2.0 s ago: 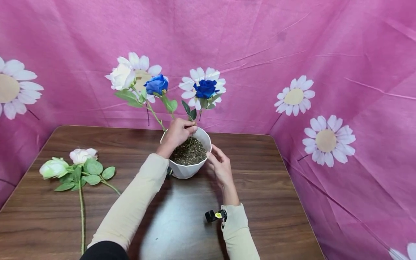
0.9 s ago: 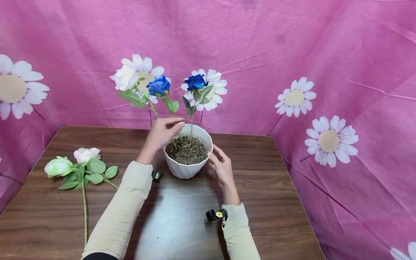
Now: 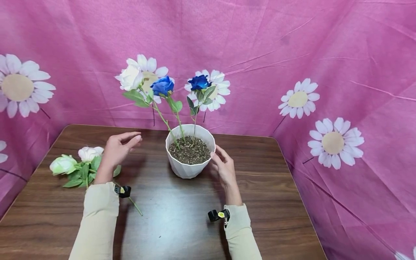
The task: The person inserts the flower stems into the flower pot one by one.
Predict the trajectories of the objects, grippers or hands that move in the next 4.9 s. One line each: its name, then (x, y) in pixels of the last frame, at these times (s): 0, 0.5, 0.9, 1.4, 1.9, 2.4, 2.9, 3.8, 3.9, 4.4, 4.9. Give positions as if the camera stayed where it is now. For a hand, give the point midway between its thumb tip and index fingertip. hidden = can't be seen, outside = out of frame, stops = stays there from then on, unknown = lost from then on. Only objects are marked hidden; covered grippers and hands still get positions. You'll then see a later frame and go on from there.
pale green rose: (91, 170) (91, 170) (91, 170) (90, 166) (90, 163) (88, 156) (86, 143) (95, 132) (94, 131) (90, 129) (95, 117)
left hand: (142, 136) (124, 156) (115, 172) (112, 177) (108, 180) (110, 168) (108, 155) (120, 143) (120, 142) (120, 137) (127, 126)

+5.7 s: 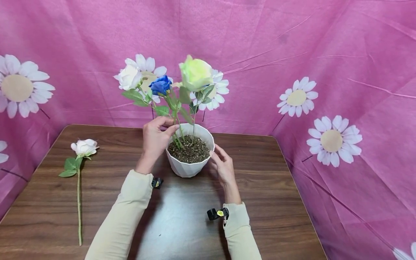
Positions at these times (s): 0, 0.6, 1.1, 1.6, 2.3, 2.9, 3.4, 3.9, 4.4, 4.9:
pale green rose: (178, 110) (193, 113) (196, 112) (198, 111) (200, 110) (201, 111) (206, 110) stops
left hand: (179, 124) (191, 125) (194, 125) (195, 125) (196, 128) (195, 128) (177, 127) (148, 134) (118, 143) (92, 159)

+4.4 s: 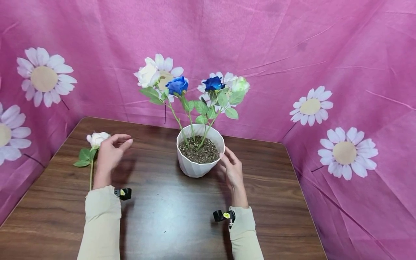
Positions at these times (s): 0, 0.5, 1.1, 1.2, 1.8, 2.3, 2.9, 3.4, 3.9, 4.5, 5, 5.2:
pale pink rose: (92, 167) (92, 167) (92, 167) (92, 167) (93, 165) (97, 164) (108, 153) (124, 139) (135, 123) (141, 111) (152, 105) (159, 104)
left hand: (132, 139) (108, 152) (86, 171) (90, 172) (95, 175) (102, 172) (115, 160) (130, 144) (139, 129) (146, 115) (157, 112) (161, 112)

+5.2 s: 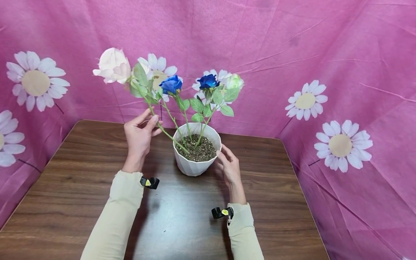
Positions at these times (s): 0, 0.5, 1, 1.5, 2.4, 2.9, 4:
pale pink rose: (148, 103) (169, 101) (190, 105) (196, 105) (193, 107) stops
left hand: (156, 111) (175, 110) (195, 114) (200, 114) (200, 119) (202, 121) (201, 123)

